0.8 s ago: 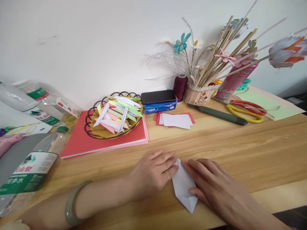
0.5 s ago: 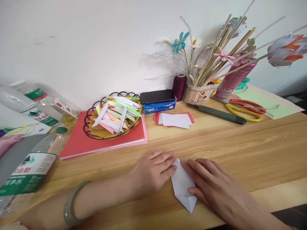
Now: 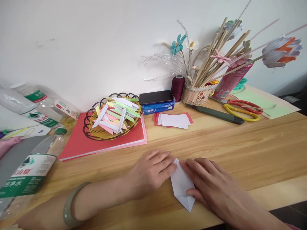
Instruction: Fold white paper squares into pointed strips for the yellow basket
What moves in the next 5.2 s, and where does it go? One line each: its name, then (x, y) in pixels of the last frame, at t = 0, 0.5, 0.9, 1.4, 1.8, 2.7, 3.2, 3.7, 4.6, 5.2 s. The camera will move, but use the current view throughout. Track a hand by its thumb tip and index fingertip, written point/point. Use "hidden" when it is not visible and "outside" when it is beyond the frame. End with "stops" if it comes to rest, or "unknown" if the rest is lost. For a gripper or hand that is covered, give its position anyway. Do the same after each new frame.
white folded paper with pointed ends: (182, 185) (184, 185) (185, 185) (184, 186) (178, 168) (177, 157) (177, 154) (178, 155) stops
left hand: (170, 172)/(178, 166) (173, 171)/(180, 168) (175, 171)/(181, 167) (171, 173)/(179, 168) (163, 163)/(168, 160) (168, 162)/(168, 165) (166, 158)/(169, 162) (168, 158)/(169, 161) (169, 161)/(168, 163) (171, 162)/(180, 161)
right hand: (186, 190)/(183, 169) (182, 191)/(179, 164) (190, 199)/(179, 166) (200, 198)/(193, 180) (197, 181)/(189, 175) (191, 158)/(190, 164) (190, 156)/(191, 163) (189, 155)/(192, 162) (189, 152)/(192, 159) (190, 154)/(191, 157)

